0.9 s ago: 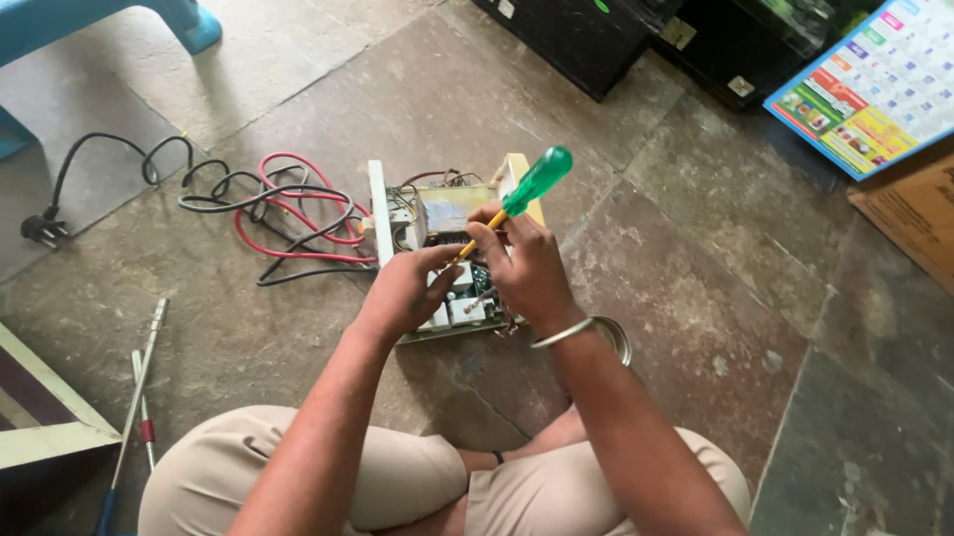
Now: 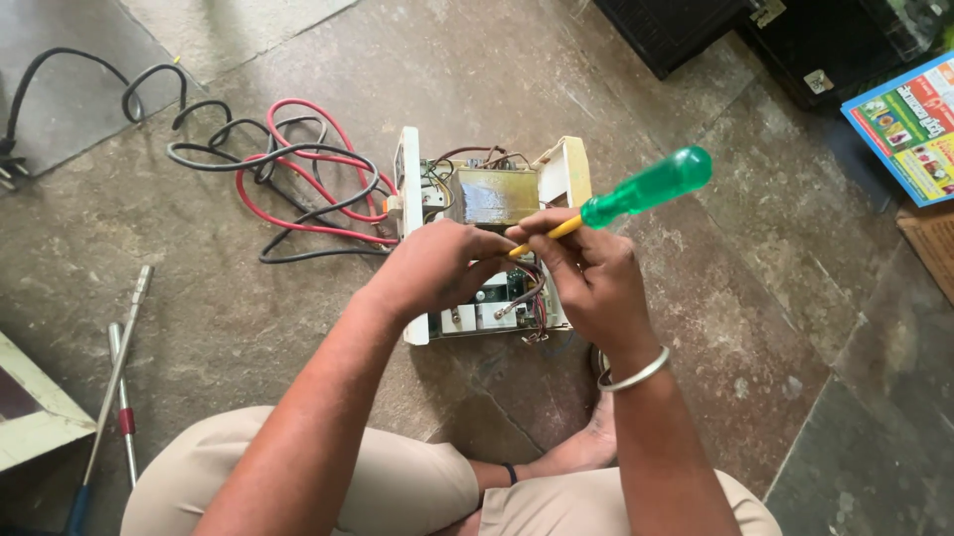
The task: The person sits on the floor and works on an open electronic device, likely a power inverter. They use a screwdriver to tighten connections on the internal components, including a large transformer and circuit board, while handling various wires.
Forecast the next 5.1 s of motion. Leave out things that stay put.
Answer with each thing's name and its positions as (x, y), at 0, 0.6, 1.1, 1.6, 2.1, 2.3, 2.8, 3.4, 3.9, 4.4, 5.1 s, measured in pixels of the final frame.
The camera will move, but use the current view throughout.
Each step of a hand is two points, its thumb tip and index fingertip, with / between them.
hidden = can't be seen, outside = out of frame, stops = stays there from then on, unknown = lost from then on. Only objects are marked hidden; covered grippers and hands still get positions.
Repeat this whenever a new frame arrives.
green-handled screwdriver with yellow shaft: (599, 213) (614, 210) (619, 205) (618, 207) (613, 198) (612, 201) (631, 193) (747, 427) hidden hidden (714, 445)
open white and yellow power inverter: (492, 238) (492, 238) (492, 238) (492, 238) (492, 238) (492, 238) (492, 238) (492, 238) (503, 238) (524, 257) (553, 285)
left hand: (513, 266)/(515, 253) (486, 228)/(491, 208) (485, 234)/(488, 213) (488, 239)/(490, 222) (488, 245)/(493, 228) (490, 249)/(496, 230) (484, 261)/(498, 245) (391, 208)/(369, 212) (425, 262)/(391, 239) (443, 297)/(424, 281) (552, 473)/(511, 455)
right hand: (532, 238)/(527, 226) (551, 234)/(543, 216) (552, 217)/(556, 208) (545, 226)/(543, 217) (544, 226)/(532, 215) (544, 220)/(539, 213) (551, 213)/(543, 204) (710, 446)/(707, 462) (671, 482)/(668, 493) (659, 492)/(658, 496) (645, 505)/(648, 507)

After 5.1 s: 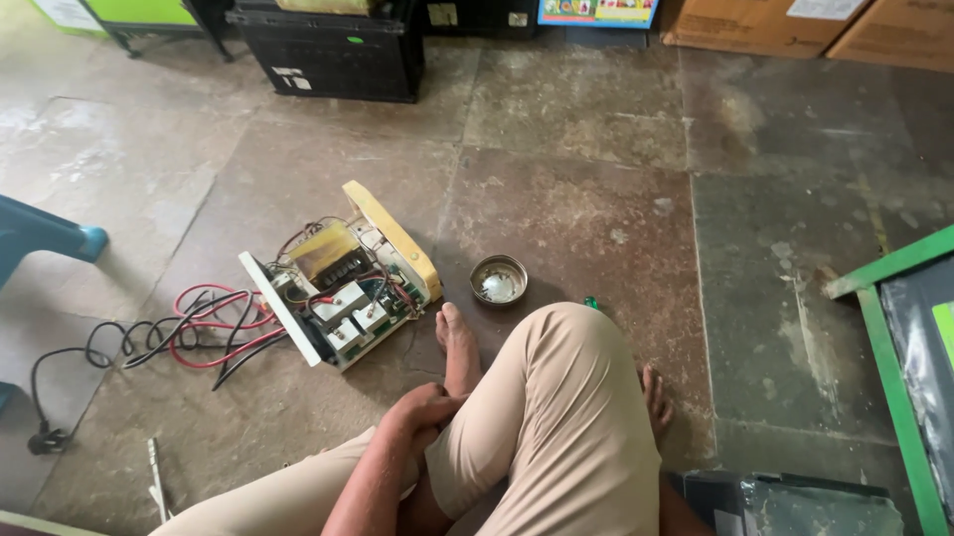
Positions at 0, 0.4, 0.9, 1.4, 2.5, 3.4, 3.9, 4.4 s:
open white and yellow power inverter: (343, 278) (343, 278) (338, 272) (346, 269) (308, 258) (286, 254) (271, 254) (280, 252)
left hand: (470, 399)/(451, 409) (389, 322)/(376, 330) (339, 334)/(302, 345) (323, 341)/(314, 344) (332, 309)/(301, 257) (315, 299)/(289, 253) (309, 294)/(284, 245) (318, 295)/(287, 246)
right hand: (610, 390)/(624, 391) (617, 370)/(637, 361) (418, 283)/(435, 243) (428, 277)/(442, 262) (375, 220)/(409, 210) (526, 285)/(527, 282) (495, 273)/(499, 268) (425, 223)/(425, 219)

